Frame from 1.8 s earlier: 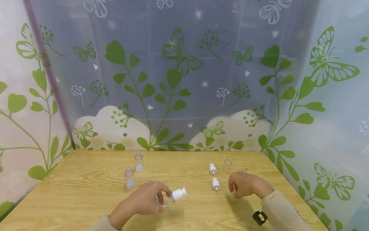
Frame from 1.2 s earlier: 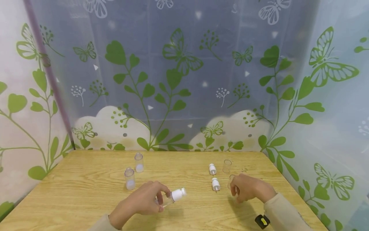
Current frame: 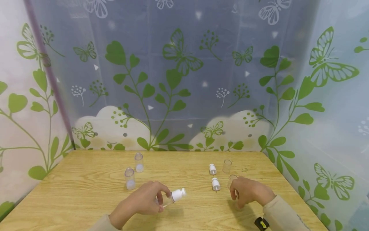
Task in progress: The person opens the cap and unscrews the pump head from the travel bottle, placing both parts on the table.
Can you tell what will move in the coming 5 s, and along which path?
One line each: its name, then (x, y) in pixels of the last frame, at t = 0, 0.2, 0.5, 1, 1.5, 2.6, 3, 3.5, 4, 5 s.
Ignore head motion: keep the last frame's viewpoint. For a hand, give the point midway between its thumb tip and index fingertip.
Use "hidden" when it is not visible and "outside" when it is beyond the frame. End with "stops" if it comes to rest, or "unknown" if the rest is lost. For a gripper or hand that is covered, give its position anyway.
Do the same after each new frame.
clear travel bottle: (165, 200) (165, 200) (165, 200) (168, 205) (170, 207) (170, 207) (171, 207) (171, 205) (170, 205) (167, 203)
white pump head: (178, 194) (178, 194) (178, 194) (182, 200) (183, 202) (183, 203) (183, 202) (183, 201) (182, 200) (180, 195)
left hand: (166, 200) (166, 200) (167, 200) (169, 204) (171, 206) (171, 207) (171, 206) (172, 205) (172, 205) (168, 202)
right hand: (235, 200) (235, 199) (234, 197) (212, 193) (187, 193) (179, 197) (179, 199) (179, 198) (177, 199) (176, 195)

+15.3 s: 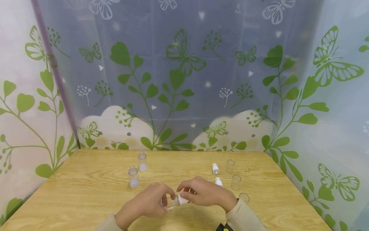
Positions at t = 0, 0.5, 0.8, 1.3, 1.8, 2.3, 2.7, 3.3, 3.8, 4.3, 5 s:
white pump head: (183, 199) (184, 199) (183, 199) (184, 199) (183, 197) (183, 197) (183, 198) (183, 198) (183, 198) (184, 197) (189, 193)

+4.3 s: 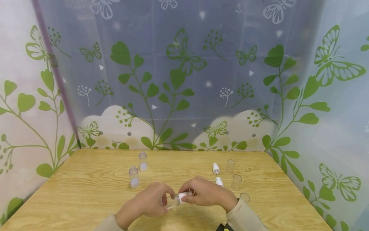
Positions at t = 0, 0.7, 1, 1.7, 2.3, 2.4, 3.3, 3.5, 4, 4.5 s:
white pump head: (184, 197) (189, 193) (196, 189) (209, 187) (220, 197) (221, 198) (224, 203) stops
right hand: (180, 193) (185, 192) (191, 188) (203, 186) (215, 191) (215, 192) (219, 194) stops

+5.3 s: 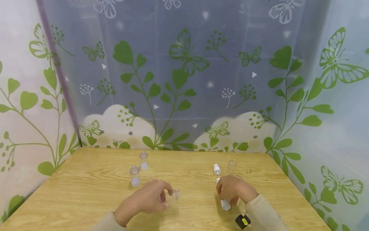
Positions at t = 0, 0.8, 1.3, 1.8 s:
clear travel bottle: (170, 198) (142, 192) (123, 197) (119, 199)
left hand: (169, 197) (146, 193) (129, 195) (123, 196)

